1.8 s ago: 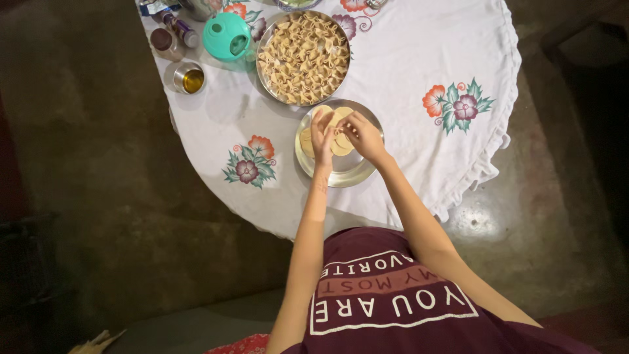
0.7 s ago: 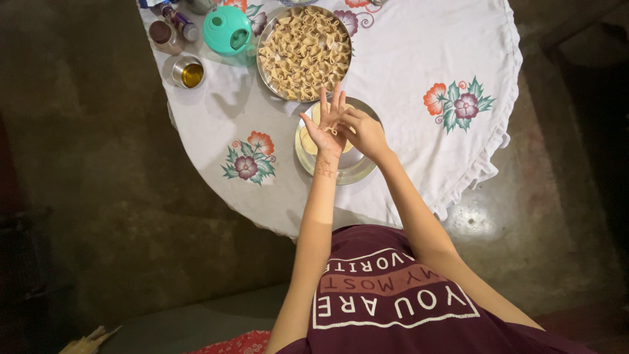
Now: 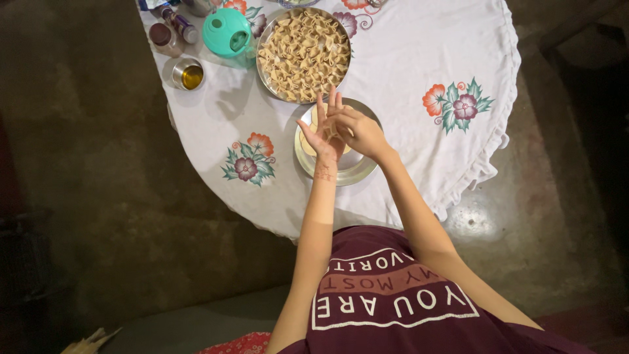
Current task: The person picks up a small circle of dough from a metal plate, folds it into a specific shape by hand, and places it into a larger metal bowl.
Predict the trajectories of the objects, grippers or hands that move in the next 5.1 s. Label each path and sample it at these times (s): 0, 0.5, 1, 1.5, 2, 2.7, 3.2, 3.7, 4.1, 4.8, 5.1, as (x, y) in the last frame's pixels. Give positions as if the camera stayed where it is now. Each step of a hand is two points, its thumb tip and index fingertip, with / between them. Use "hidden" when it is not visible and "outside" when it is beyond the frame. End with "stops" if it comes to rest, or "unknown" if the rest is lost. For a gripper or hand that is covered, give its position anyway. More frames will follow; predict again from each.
small pale dough circle: (329, 133) (327, 133) (327, 134) (326, 134) (325, 134) (323, 133) (325, 134) (346, 149) (344, 157) (344, 160) (348, 167)
left hand: (293, 120)/(320, 90) (289, 123)/(315, 93) (289, 122)/(314, 92) (290, 123)/(315, 94) (290, 123)/(315, 95) (289, 124)/(314, 95) (290, 124)/(314, 98) (286, 146)/(303, 125) (283, 153)/(299, 135) (284, 147)/(290, 134) (306, 137)/(301, 131)
right hand: (339, 131)/(329, 124) (331, 139)/(325, 124) (331, 140)/(327, 126) (331, 139)/(329, 131) (336, 132)/(333, 131) (332, 136)/(328, 131) (334, 136)/(332, 133) (349, 151)/(349, 148) (349, 155)/(347, 155) (349, 159)/(344, 156) (354, 150)/(353, 146)

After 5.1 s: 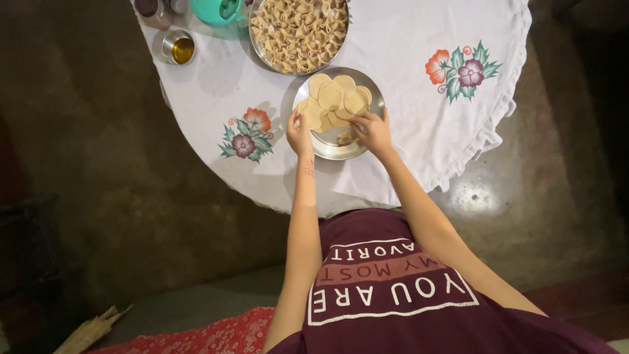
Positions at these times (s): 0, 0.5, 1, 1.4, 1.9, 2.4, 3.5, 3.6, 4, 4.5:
small pale dough circle: (312, 116) (312, 116) (314, 122) (331, 107) (336, 97) (335, 98) (347, 90) (350, 90) (353, 103) (348, 106)
left hand: (302, 112)/(296, 106) (307, 117)/(304, 113) (308, 118)/(304, 115) (328, 105)/(327, 98) (328, 90)/(324, 80) (323, 93)/(321, 85) (340, 107)/(345, 96) (342, 109)/(346, 99) (348, 116)/(350, 110) (350, 117)/(345, 112)
right hand: (352, 126)/(351, 121) (359, 122)/(357, 118) (359, 119)/(354, 113) (338, 117)/(341, 92) (342, 96)/(338, 92) (343, 97)/(339, 97) (354, 86)/(349, 79) (354, 84)/(349, 82) (354, 90)/(350, 93) (351, 96)/(346, 97)

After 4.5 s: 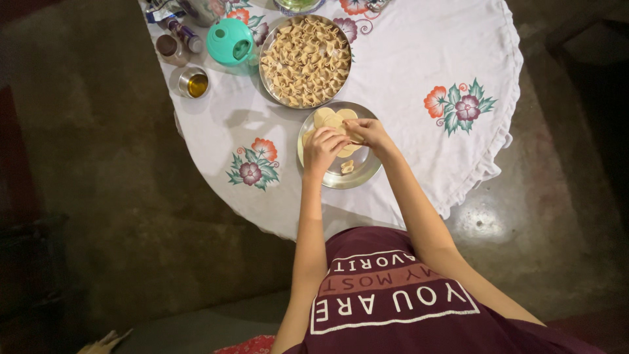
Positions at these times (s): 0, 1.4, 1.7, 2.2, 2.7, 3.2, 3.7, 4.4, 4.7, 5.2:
small pale dough circle: (347, 133) (339, 126) stops
left hand: (348, 142)/(344, 138) (336, 129)/(331, 117) (334, 130)/(332, 126) (332, 134)/(330, 126) (334, 134)/(331, 124) (334, 132)/(334, 121) (332, 131)/(330, 123) (329, 134)/(327, 115) stops
right hand: (350, 124)/(345, 124) (347, 123)/(340, 120) (349, 123)/(342, 118) (352, 130)/(350, 125) (349, 130)/(347, 124) (344, 129)/(343, 126) (341, 129)/(339, 125) (340, 132)/(332, 122) (338, 127)/(335, 123) (343, 126)/(344, 124)

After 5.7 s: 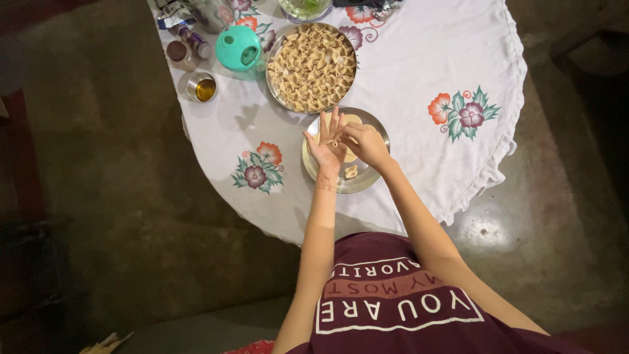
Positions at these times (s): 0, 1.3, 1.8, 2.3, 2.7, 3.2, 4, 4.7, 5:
right hand: (341, 141)/(341, 138) (343, 143)/(333, 133) (336, 139)/(332, 128) (333, 151)/(333, 137) (336, 150)/(333, 138) (340, 142)/(331, 138) (339, 147)/(325, 140) (337, 148)/(332, 143) (334, 147)/(331, 144)

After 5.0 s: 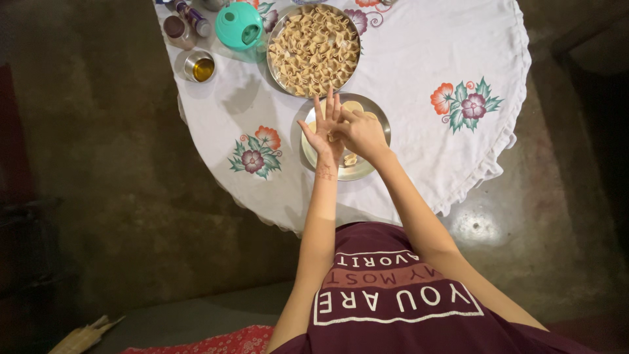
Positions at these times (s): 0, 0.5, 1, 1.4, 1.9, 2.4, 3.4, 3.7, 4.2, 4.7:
small pale dough circle: (332, 136) (334, 135) (362, 141) (359, 152) stops
left hand: (295, 120)/(316, 93) (296, 120)/(316, 94) (292, 130)/(306, 110) (292, 142)/(300, 131) (298, 137)/(303, 129) (313, 128)/(319, 123) (321, 125)/(326, 120) (323, 128)/(325, 122) (325, 127)/(328, 120) (331, 114)/(335, 110)
right hand: (338, 137)/(335, 134) (339, 136)/(339, 134) (363, 142)/(363, 137) (362, 150)/(360, 148) (360, 151)/(358, 149) (358, 131)/(354, 126) (343, 115)/(338, 109) (344, 113)/(343, 111) stops

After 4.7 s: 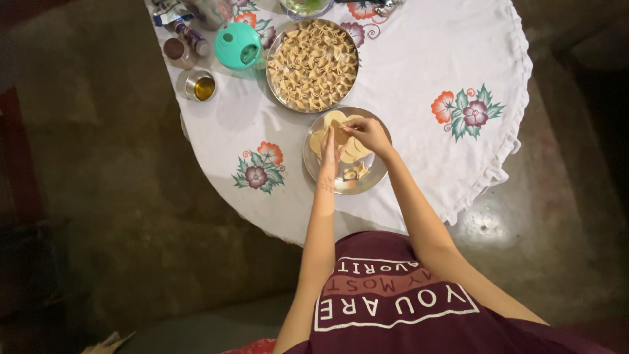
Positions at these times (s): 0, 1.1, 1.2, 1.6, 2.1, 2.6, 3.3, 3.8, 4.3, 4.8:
small pale dough circle: (339, 132) (354, 123) (354, 124) (348, 126) stops
left hand: (331, 128)/(336, 124) (336, 131)/(336, 118) (346, 140)/(344, 124) (342, 132)/(340, 127) (338, 131)/(335, 127) (343, 133)/(337, 121) (335, 133)/(334, 126) stops
right hand: (347, 130)/(345, 127) (358, 120)/(354, 118) (359, 121)/(353, 119) (355, 124)/(348, 124) (353, 128)/(345, 128) (355, 124)/(349, 125) (356, 131)/(352, 126) stops

